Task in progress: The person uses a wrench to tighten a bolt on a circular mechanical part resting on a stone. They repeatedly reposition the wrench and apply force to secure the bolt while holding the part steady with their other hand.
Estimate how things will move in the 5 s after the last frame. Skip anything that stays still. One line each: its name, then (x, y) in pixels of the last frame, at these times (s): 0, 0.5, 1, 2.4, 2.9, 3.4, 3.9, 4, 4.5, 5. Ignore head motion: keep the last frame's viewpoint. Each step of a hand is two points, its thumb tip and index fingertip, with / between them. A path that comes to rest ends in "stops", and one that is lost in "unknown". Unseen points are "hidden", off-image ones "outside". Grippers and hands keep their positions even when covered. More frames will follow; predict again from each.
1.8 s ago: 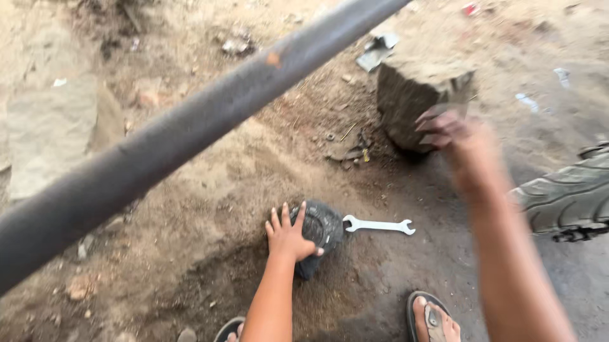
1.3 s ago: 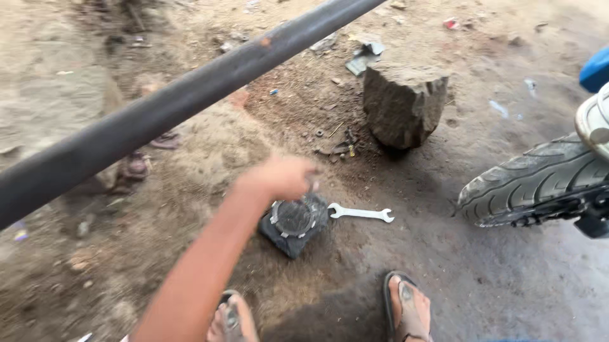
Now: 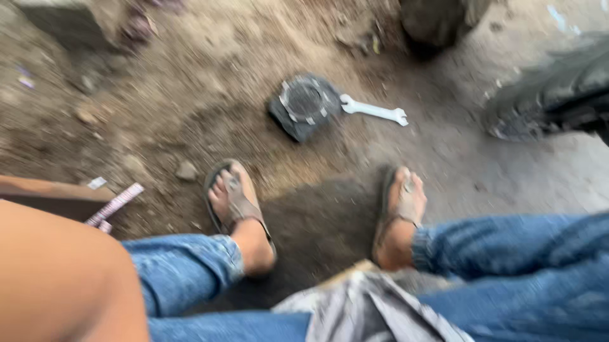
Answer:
silver open-ended wrench: (373, 110) (373, 110) (373, 110) (368, 104) (353, 88) (353, 92) (355, 75) (357, 73) (356, 112) (361, 109)
left hand: (303, 191)/(322, 173) (265, 258)/(277, 245) (386, 125)/(430, 87) (313, 119)/(295, 71) (316, 114)/(294, 69) (303, 125)/(308, 79) (316, 117)/(306, 74) stops

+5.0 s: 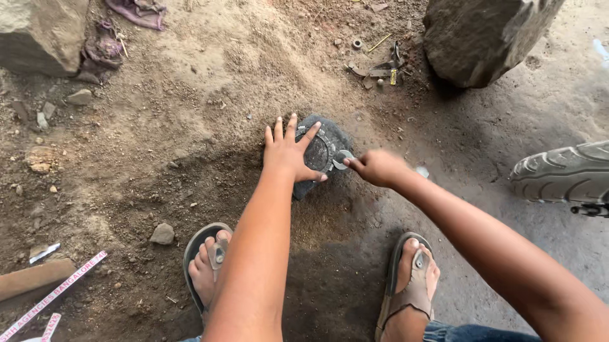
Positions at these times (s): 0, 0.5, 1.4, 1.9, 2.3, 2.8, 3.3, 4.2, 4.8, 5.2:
silver open-ended wrench: (380, 166) (375, 160) (364, 170) (375, 149) (385, 146) (381, 155) (388, 155) (369, 173) (371, 174) (381, 184)
right hand: (353, 152)/(363, 162) (353, 154)/(356, 160) (343, 147)/(350, 151) (345, 145)/(356, 154) (351, 132)/(355, 144) (340, 145)/(351, 156) (357, 142)/(358, 153) (339, 167)/(346, 172) (340, 161)/(345, 169) (335, 160)/(343, 168)

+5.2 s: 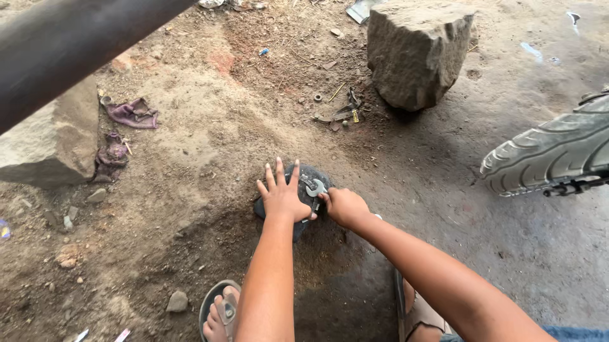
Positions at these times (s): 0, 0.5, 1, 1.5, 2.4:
silver open-ended wrench: (344, 203) (339, 209) (359, 190) (352, 180) (354, 193)
left hand: (313, 216)/(297, 161) (311, 214)/(295, 168) (316, 216)/(290, 169) (313, 215)/(287, 167) (311, 214)/(279, 167)
right hand: (321, 195)/(331, 201) (321, 199)/(330, 204) (337, 177)/(342, 183) (332, 171)/(334, 182) (332, 183)/(335, 188)

